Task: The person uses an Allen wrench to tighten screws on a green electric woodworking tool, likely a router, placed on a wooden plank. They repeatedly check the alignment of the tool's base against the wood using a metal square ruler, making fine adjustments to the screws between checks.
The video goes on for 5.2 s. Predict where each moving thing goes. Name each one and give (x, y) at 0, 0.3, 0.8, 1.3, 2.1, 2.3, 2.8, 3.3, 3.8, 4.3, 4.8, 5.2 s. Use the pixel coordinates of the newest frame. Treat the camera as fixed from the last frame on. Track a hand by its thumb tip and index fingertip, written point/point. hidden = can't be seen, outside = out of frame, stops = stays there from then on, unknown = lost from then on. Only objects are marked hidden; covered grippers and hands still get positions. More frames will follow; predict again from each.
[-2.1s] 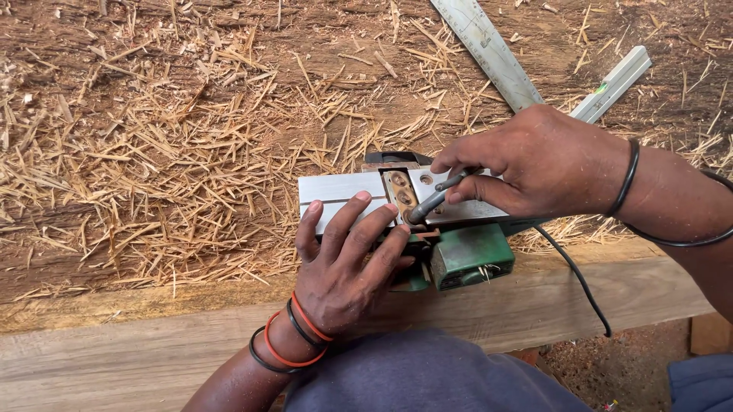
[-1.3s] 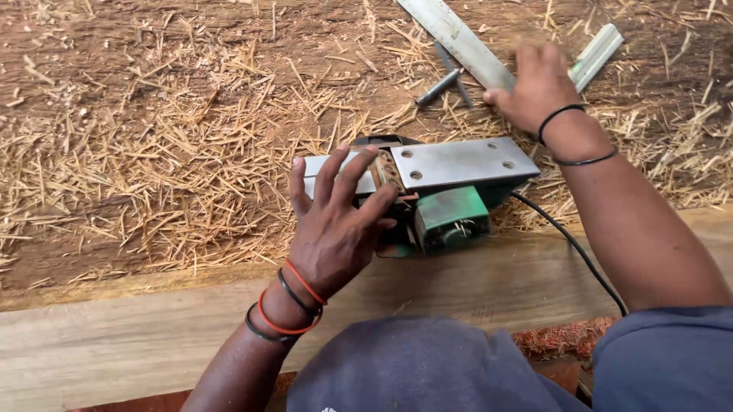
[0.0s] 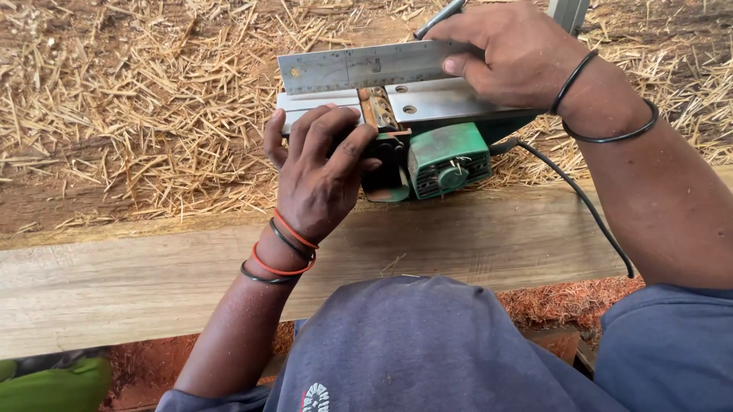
right hand: (459, 61)/(434, 37) (449, 57)/(438, 38) (448, 57)/(465, 48) (455, 55)/(477, 63) (457, 56)/(475, 61) (456, 56)/(477, 64) (456, 55)/(470, 65) stops

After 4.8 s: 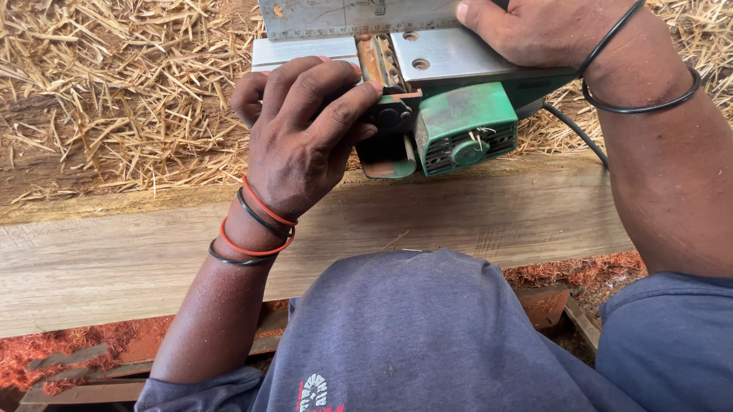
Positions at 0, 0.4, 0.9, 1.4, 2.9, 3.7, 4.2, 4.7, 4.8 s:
right hand: (470, 3)/(480, 17) (467, 5)/(484, 17) (469, 5)/(486, 20) (470, 3)/(481, 17) (469, 7)/(485, 18) (470, 5)/(481, 21) (471, 4)/(487, 15) (471, 12)/outside (472, 13)/outside

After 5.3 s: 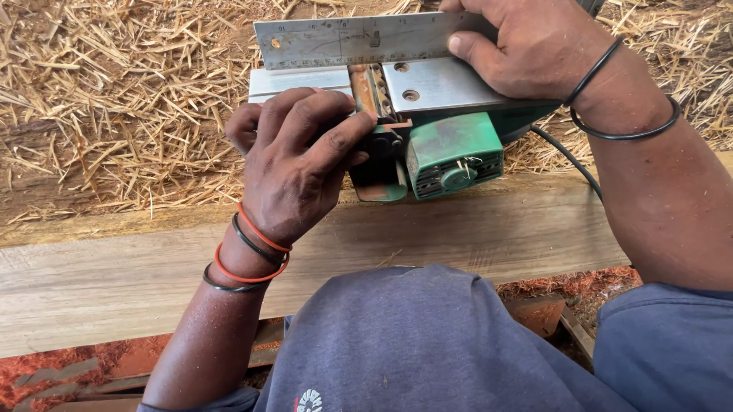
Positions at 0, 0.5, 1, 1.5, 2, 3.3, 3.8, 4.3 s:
right hand: (463, 41)/(450, 13) (464, 39)/(455, 16) (466, 40)/(462, 18) (465, 42)/(458, 19) (464, 44)/(450, 14) (463, 40)/(446, 19) stops

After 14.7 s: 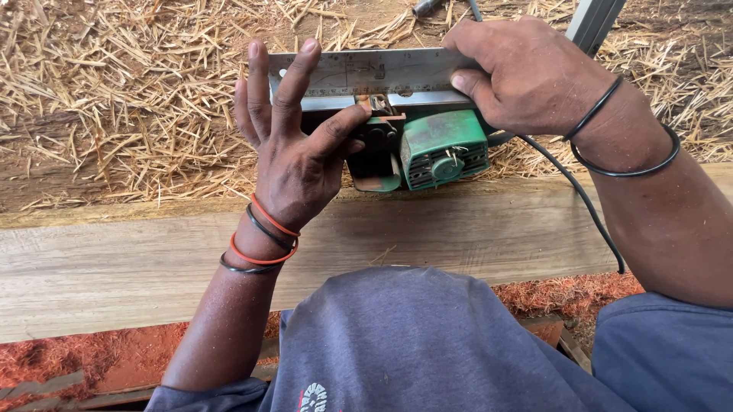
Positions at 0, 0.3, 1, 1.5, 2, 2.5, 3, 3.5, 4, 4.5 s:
metal try square ruler: (416, 70) (417, 70) (417, 71) (416, 72) (418, 72) (416, 72) (412, 50) (410, 42) stops
right hand: (465, 73)/(457, 56) (464, 75)/(456, 58) (464, 75)/(461, 60) (465, 75)/(460, 61) (467, 76)/(458, 59) (466, 75)/(459, 60) (461, 56)/(450, 37) (456, 48)/(444, 29) stops

